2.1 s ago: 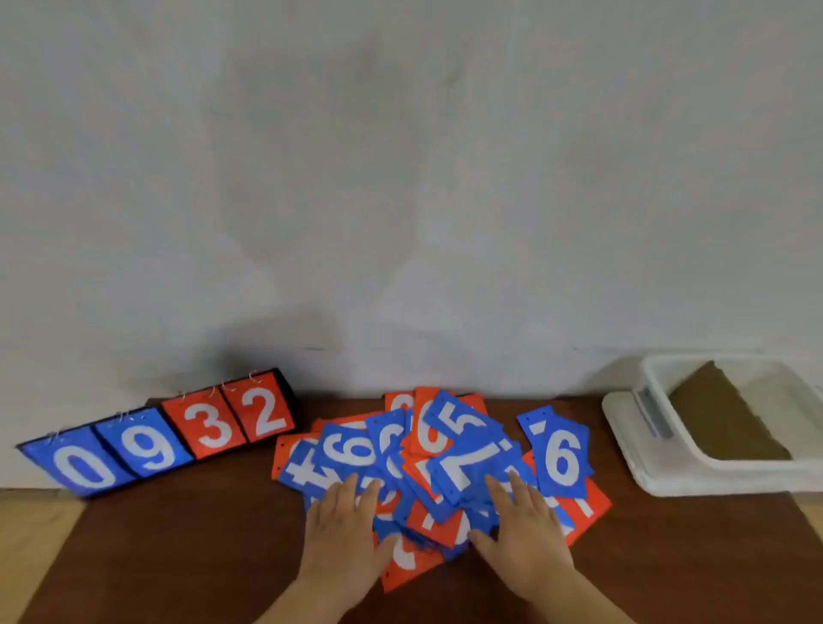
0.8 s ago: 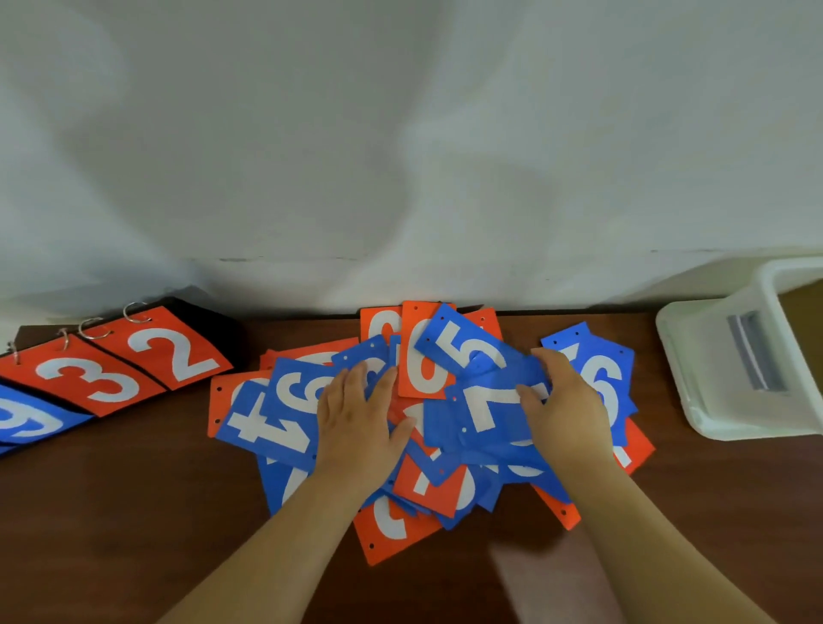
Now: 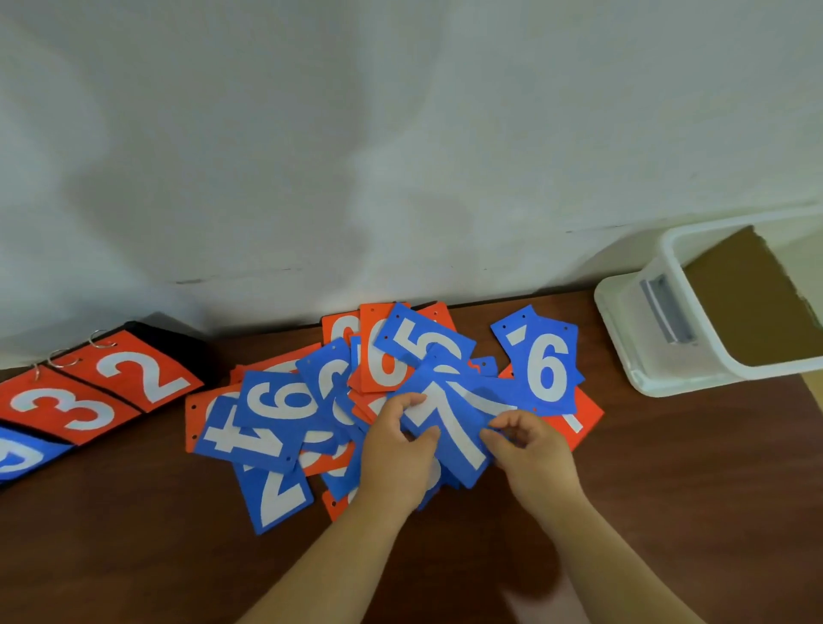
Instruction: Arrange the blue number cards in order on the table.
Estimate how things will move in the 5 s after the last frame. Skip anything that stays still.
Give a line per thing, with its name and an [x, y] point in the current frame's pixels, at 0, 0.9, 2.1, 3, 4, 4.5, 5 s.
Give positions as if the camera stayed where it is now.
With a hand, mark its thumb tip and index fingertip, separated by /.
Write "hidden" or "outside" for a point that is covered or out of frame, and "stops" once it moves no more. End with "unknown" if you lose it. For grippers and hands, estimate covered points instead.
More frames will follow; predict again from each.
blue 7 card: [447, 426] [390, 462] outside outside outside stops
blue 6 card: [549, 367] [591, 375] outside outside outside stops
blue 7 card: [489, 399] [489, 399] [489, 399] [489, 399] [489, 399] [460, 402] [466, 402]
left hand: [436, 418]/[424, 391] [377, 450]/[374, 421] outside outside [309, 574]/[261, 516] [274, 427]/[239, 386] [254, 403]/[248, 384]
right hand: [483, 427]/[492, 425] [599, 387]/[601, 366] outside outside [474, 521]/[494, 460] [461, 412]/[478, 363] [484, 394]/[485, 359]

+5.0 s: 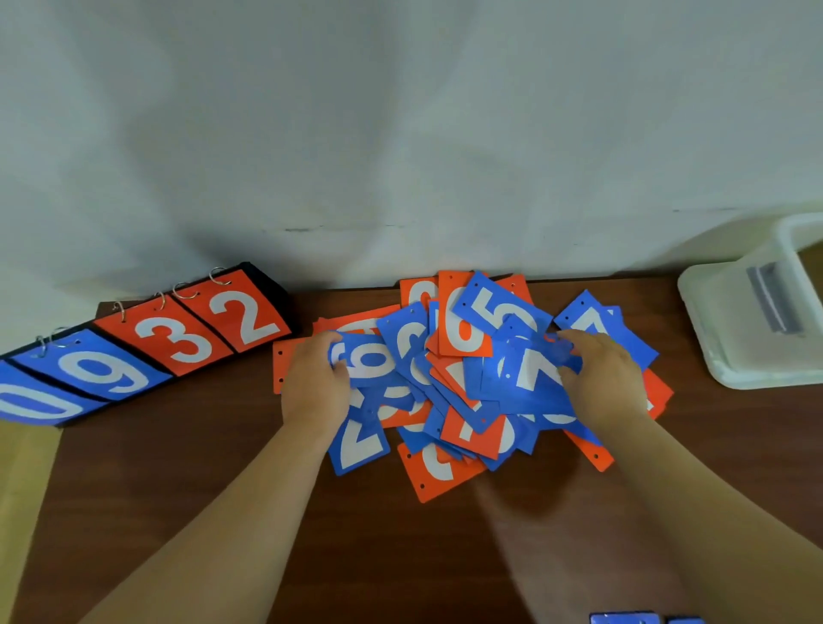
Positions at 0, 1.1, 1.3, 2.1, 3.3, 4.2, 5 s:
blue 6 card: [625, 619] [625, 619] [625, 619] [625, 619] outside outside outside
blue 9 card: [364, 362] outside outside outside outside outside outside
blue 7 card: [540, 376] outside outside outside stops
left hand: [340, 354]/[333, 336] outside outside outside outside outside/[559, 568] [390, 429]/[349, 382]
right hand: [562, 369]/[564, 334] outside outside outside outside outside/[724, 558] [522, 423]/[541, 376]

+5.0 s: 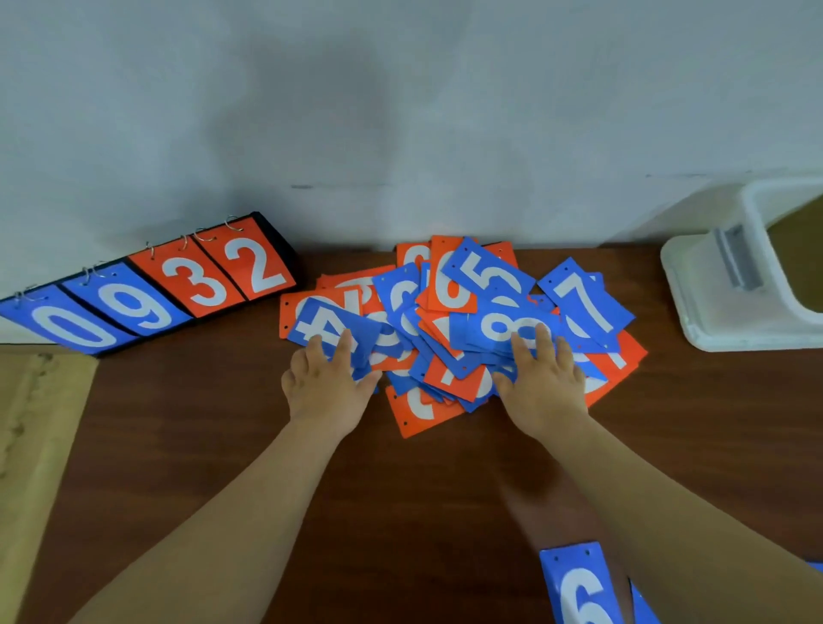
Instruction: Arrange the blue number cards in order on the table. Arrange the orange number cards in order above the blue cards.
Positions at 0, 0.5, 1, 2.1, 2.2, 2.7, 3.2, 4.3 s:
blue 4 card: [333, 332] [341, 377] [349, 389] [540, 573] [559, 590] outside outside [407, 615]
blue 8 card: [509, 329] [490, 355] [489, 377] [752, 558] [753, 585] [734, 607] [750, 596] [750, 596]
left hand: [377, 368]/[343, 328] [365, 430]/[352, 398] [341, 401]/[359, 355] [539, 569]/[559, 527] [559, 588]/[587, 552] outside/[568, 610] outside/[435, 593] [345, 521]/[317, 470]
right hand: [497, 369]/[518, 329] [491, 388]/[493, 366] [487, 404]/[504, 367] [810, 589]/[804, 563] [817, 622]/[806, 588] outside/[754, 606] outside/[582, 601] [484, 551]/[490, 508]

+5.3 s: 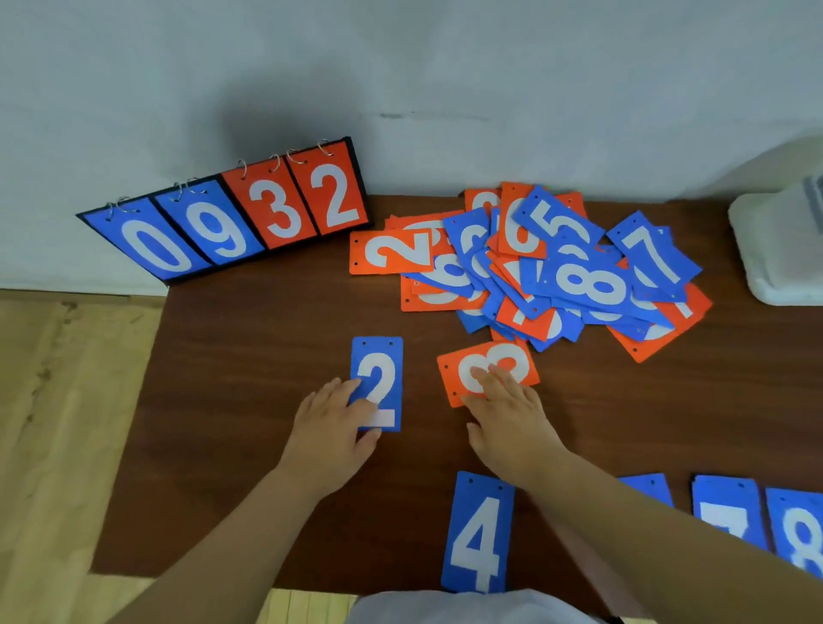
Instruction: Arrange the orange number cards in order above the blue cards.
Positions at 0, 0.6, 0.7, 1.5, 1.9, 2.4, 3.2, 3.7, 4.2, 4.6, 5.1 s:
blue 2 card: [375, 383] [373, 403] [368, 414] [374, 507] [345, 500] [324, 506] [336, 514] [339, 508] stops
orange 3 card: [489, 371] [487, 394] [491, 398] [509, 422] [456, 390] [411, 413] stops
orange 2 card: [391, 251] [391, 251] [391, 251] [391, 251] [391, 251] [391, 251] [391, 251] [391, 251] [391, 251] [372, 260] [272, 334]
orange 9 card: [433, 295] [433, 295] [433, 295] [433, 295] [433, 295] [433, 295] [433, 295] [433, 295] [433, 295] [417, 304] [349, 309]
blue 6 card: [445, 273] [445, 273] [445, 273] [445, 273] [445, 273] [445, 273] [445, 273] [445, 273] [445, 273] [436, 279] [378, 291]
orange 9 card: hidden hidden hidden hidden hidden hidden hidden hidden [413, 234] [413, 234] [385, 256]
left hand: [378, 429]/[374, 404] [397, 417]/[367, 369] [392, 430]/[372, 387] [392, 532]/[375, 481] [363, 526]/[343, 478] [341, 531]/[321, 482] [360, 541]/[334, 489] [386, 521]/[340, 459] [363, 335]/[344, 284] [369, 304]/[357, 260] [269, 371]/[257, 334]
right hand: [468, 421]/[463, 390] [474, 420]/[481, 371] [477, 425]/[487, 375] [507, 429]/[513, 402] [457, 405]/[470, 359] [405, 440]/[417, 394] [481, 493]/[504, 433] [540, 516]/[570, 442] [444, 361]/[473, 314] [388, 336]/[414, 297] [337, 348]/[342, 307]

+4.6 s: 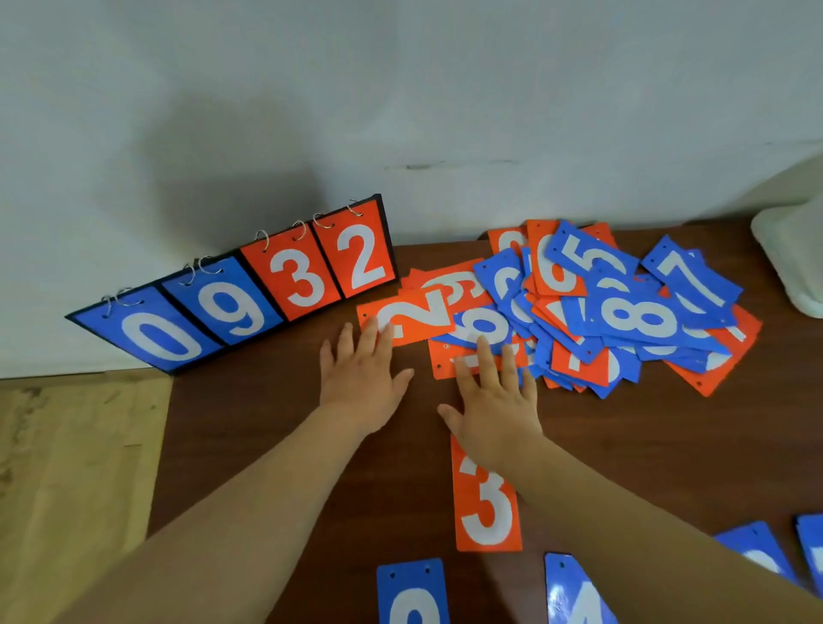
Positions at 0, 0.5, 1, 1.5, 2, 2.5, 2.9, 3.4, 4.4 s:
orange 2 card: [405, 316] [306, 416] [298, 431] [255, 469] [245, 487] [345, 482] [388, 515] [402, 503] [422, 496]
orange 9 card: [463, 360] [389, 375] [375, 385] [334, 409] [338, 424] [523, 423] [538, 480] [553, 505] outside
blue 6 card: [478, 329] [418, 351] [409, 346] [403, 352] stops
orange 9 card: [453, 288] [428, 314] [430, 314] stops
orange 9 card: hidden [458, 358] [436, 363] [419, 379] stops
left hand: [411, 367]/[390, 319] [309, 464]/[287, 418] [324, 455]/[308, 406] [287, 474]/[239, 455] [270, 508]/[234, 476] [347, 505]/[348, 462] [392, 535]/[390, 497] [450, 528]/[430, 481] outside
right hand: [440, 402]/[458, 353] [386, 424]/[381, 374] [382, 412]/[371, 369] [347, 431]/[322, 389] [332, 432]/[330, 400] [544, 438]/[536, 411] [572, 502]/[565, 477] [602, 544]/[596, 508] outside

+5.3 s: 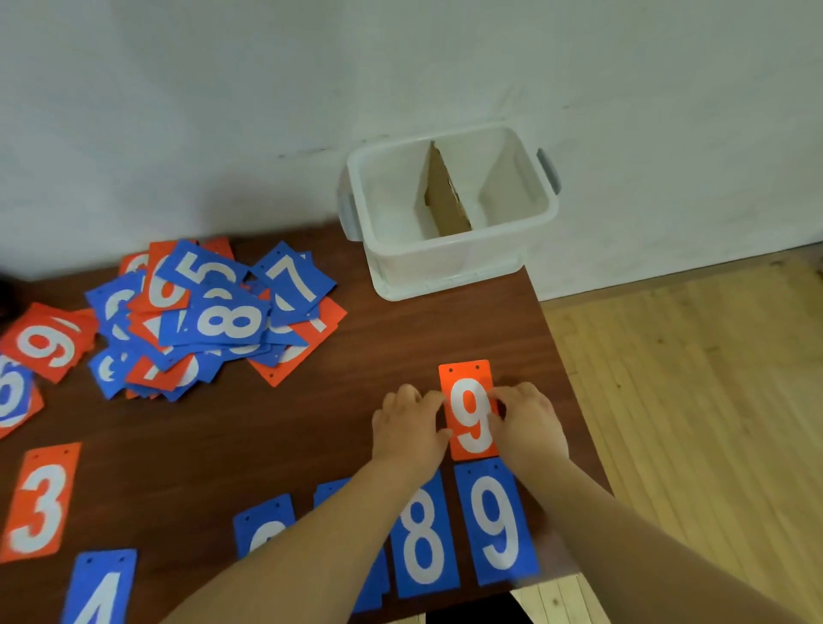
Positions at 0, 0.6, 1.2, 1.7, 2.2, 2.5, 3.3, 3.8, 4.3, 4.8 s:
orange 9 card: [469, 410] [480, 393] stops
blue 6 card: [10, 390] [10, 390] [7, 381] [41, 377] outside outside [253, 442] [274, 472] [262, 496] [274, 530]
blue 8 card: [226, 322] [226, 322] [226, 322] [221, 321] [202, 340] [136, 372] [378, 474] [410, 475] [412, 539] [400, 543]
left hand: [451, 423]/[444, 394] [156, 433]/[138, 402] [18, 405]/outside [38, 397]/outside outside outside [207, 492]/[214, 466] [239, 517]/[246, 488] [231, 537]/[233, 514] [241, 579]/[238, 558]
right hand: [490, 406]/[492, 392] [263, 403]/[278, 371] [146, 382]/[169, 347] [213, 340]/[230, 309] [212, 322]/[210, 320] [158, 353]/[159, 347] [413, 461]/[406, 445] [445, 464]/[439, 441] [433, 528]/[438, 505] [270, 526]/[272, 510]

